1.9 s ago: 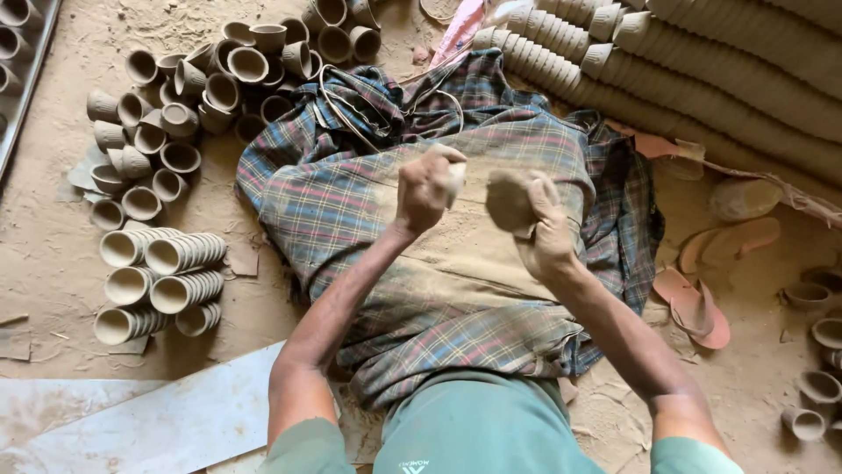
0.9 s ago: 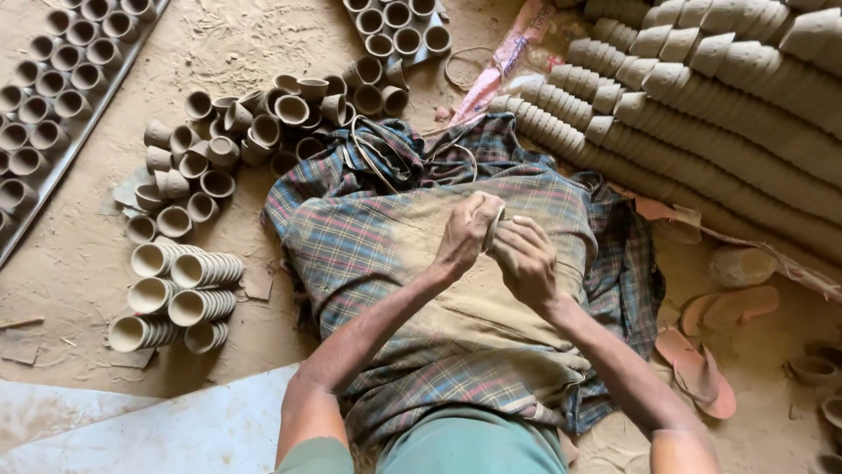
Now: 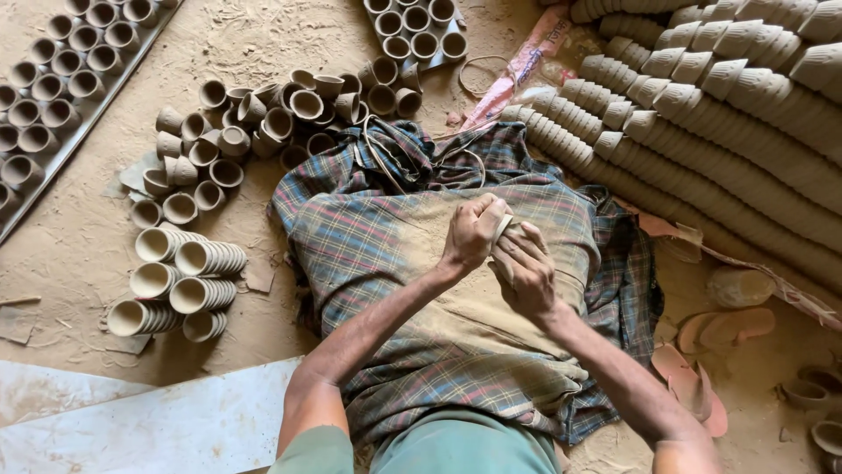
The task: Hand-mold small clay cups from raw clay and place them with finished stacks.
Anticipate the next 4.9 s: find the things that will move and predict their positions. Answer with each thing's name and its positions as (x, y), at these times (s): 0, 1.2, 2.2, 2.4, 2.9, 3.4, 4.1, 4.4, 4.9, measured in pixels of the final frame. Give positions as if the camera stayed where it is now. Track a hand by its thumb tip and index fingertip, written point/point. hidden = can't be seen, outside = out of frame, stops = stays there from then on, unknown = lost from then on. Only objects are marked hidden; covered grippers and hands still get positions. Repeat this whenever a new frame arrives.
small pale clay cup: (497, 230) (490, 244) (488, 262) (490, 243) (468, 243) (463, 253) (479, 258) (477, 253) (470, 251)
worn clay-coated smoothing pad: (508, 250) (507, 268) (509, 288) (504, 276) (553, 266) (549, 274) (489, 273) (489, 272) (499, 260)
left hand: (498, 202)/(505, 220) (486, 220)/(500, 236) (504, 271)/(501, 255) (487, 224)/(497, 225) (473, 223)/(458, 233) (449, 223)/(481, 252) (470, 234)/(485, 252) (475, 228)/(483, 247) (462, 222)/(479, 241)
right hand: (489, 260)/(489, 247) (492, 269)/(491, 256) (522, 260)/(501, 260) (506, 273)/(499, 262) (537, 259)/(531, 242) (523, 272)/(517, 256) (470, 291)/(468, 273) (470, 285)/(470, 265) (488, 266)/(482, 248)

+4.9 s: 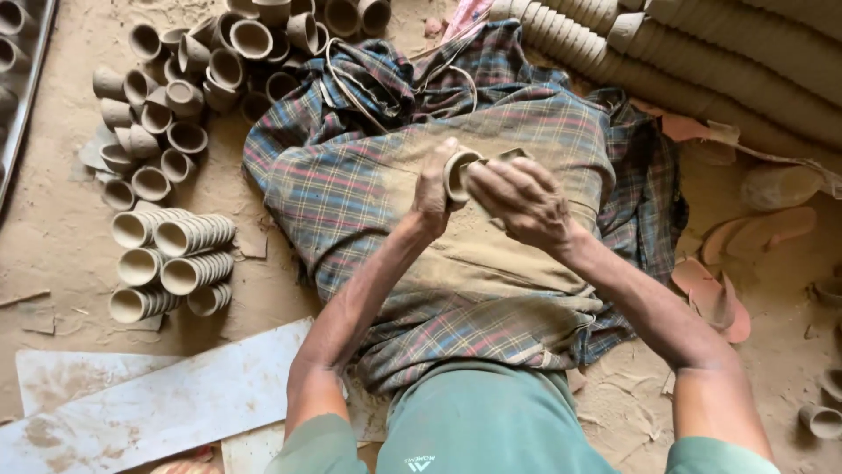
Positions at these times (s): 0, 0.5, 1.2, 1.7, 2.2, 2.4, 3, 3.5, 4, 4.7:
small pale clay cup: (460, 175) (473, 176) (457, 159) (450, 171) (455, 171) (464, 176) (459, 183) (469, 187) (479, 169) (431, 139)
worn clay-coated smoothing pad: (493, 184) (489, 206) (486, 197) (525, 177) (479, 196) (487, 191) (488, 193) (500, 204) (507, 186) (530, 180)
left hand: (447, 141)/(470, 161) (467, 152)/(478, 153) (470, 150)/(461, 140) (434, 140)/(462, 152) (441, 145)/(465, 155) (459, 150)/(477, 166) (470, 163)/(466, 153) (491, 188)/(488, 166) (476, 129)/(497, 155) (413, 104)/(436, 122)
right hand: (482, 192)/(471, 173) (471, 211)/(463, 196) (506, 176)/(482, 176) (506, 182)/(494, 164) (459, 207)/(451, 191) (470, 206)/(463, 184) (482, 178)/(470, 177) (512, 170)/(492, 175) (479, 193)/(476, 184) (543, 171)/(523, 159)

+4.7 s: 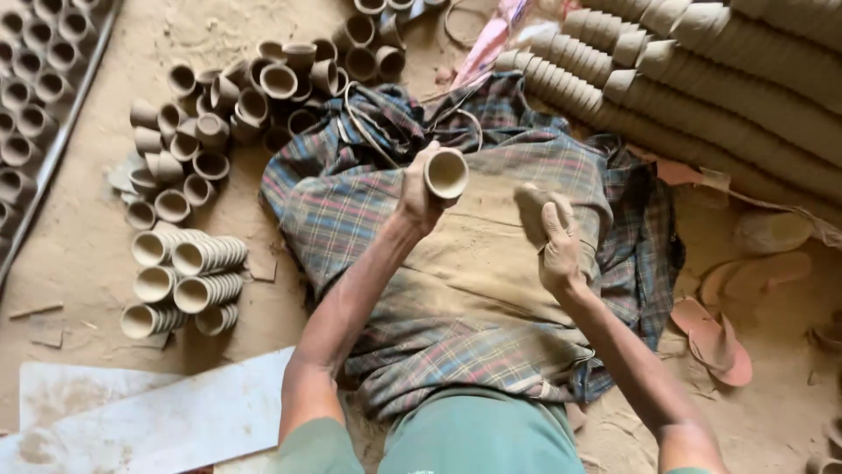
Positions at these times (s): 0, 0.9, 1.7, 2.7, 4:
small pale clay cup: (446, 174) (468, 194) (393, 203) (249, 304) (140, 317)
worn clay-coated smoothing pad: (537, 215) (485, 215) (509, 224) (524, 230) (538, 239)
left hand: (431, 142)/(451, 159) (464, 168)/(480, 183) (376, 178)/(397, 184) (251, 315)/(237, 291) (283, 168)/(278, 159)
right hand: (549, 207)/(530, 195) (479, 226)/(470, 218) (525, 208)/(510, 198) (537, 210)/(519, 206) (555, 220)/(541, 214)

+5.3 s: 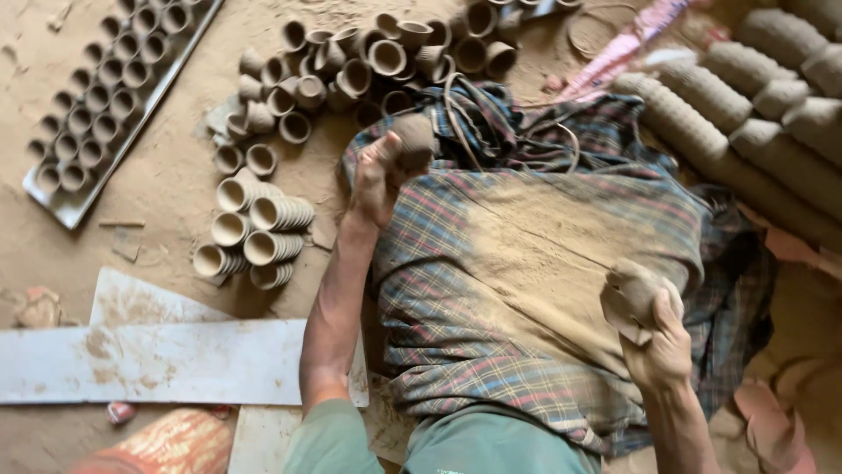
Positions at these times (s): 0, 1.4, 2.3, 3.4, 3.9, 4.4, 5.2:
small dark clay cup: (412, 140) (526, 217) (497, 219) (558, 259) (550, 247) (544, 241) (545, 249)
worn clay-coated smoothing pad: (635, 300) (641, 298) (629, 274) (592, 243) (589, 250) (584, 244) (588, 250)
left hand: (390, 133)/(411, 143) (526, 242)/(514, 187) (513, 237)/(494, 184) (558, 272)/(564, 231) (549, 255)/(557, 223) (532, 233)/(550, 215) (533, 240)/(555, 223)
right hand: (666, 288)/(640, 271) (671, 290)/(643, 264) (662, 263)/(635, 240) (619, 227)/(594, 202) (632, 234)/(596, 205) (655, 231)/(600, 196) (618, 220)/(609, 212)

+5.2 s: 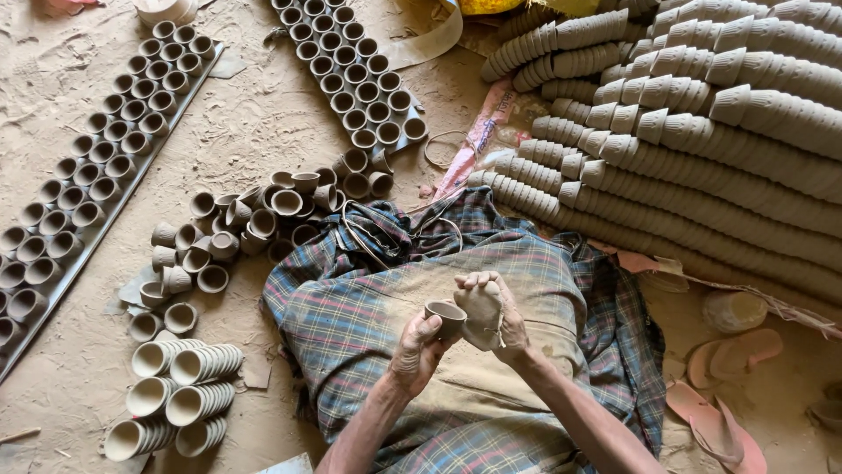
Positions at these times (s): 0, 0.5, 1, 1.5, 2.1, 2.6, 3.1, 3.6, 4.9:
small dark clay cup: (443, 320) (438, 316) (430, 318) (453, 313) (491, 317) (480, 324) (481, 310) (495, 320) (452, 317)
worn clay-coated smoothing pad: (480, 316) (491, 317) (507, 326) (498, 321) (502, 336) (485, 341) (492, 327) (509, 335) (515, 335)
left hand: (436, 319)/(451, 306) (440, 325)/(444, 302) (444, 334)/(434, 296) (464, 319)/(458, 297) (508, 322)/(485, 300) (480, 305)/(488, 311) (486, 310)/(475, 297) (504, 318)/(485, 304) (457, 312)/(448, 304)
right hand: (490, 287)/(482, 283) (496, 279)/(492, 286) (511, 287)/(507, 299) (495, 286)/(496, 296) (499, 295)/(479, 302) (488, 322)/(475, 316) (483, 280)/(467, 283) (484, 281)/(478, 293) (519, 289)/(515, 307)

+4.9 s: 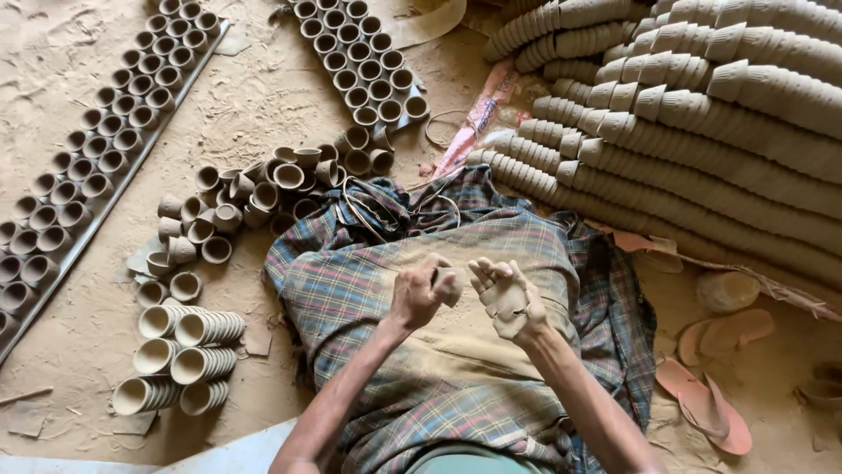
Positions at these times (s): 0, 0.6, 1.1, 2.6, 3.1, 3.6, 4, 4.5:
small dark clay cup: (446, 284) (429, 284) (434, 303) (426, 269) (456, 274) (486, 283) (481, 288) (483, 299)
worn clay-coated smoothing pad: (508, 304) (495, 293) (498, 279) (487, 278) (491, 282) (502, 294) (493, 298) (494, 315)
left hand: (450, 279)/(444, 274) (418, 271)/(435, 277) (438, 289)/(446, 287) (406, 256)/(428, 258) (466, 287)/(457, 258) (485, 297)/(477, 260) (478, 284)/(478, 304) (471, 316)/(495, 282)
right hand: (514, 260)/(509, 277) (503, 246)/(498, 265) (508, 233)/(505, 251) (495, 240)/(491, 252) (491, 242)/(490, 254) (493, 245)/(487, 257) (499, 271)/(483, 272) (486, 272)/(479, 277)

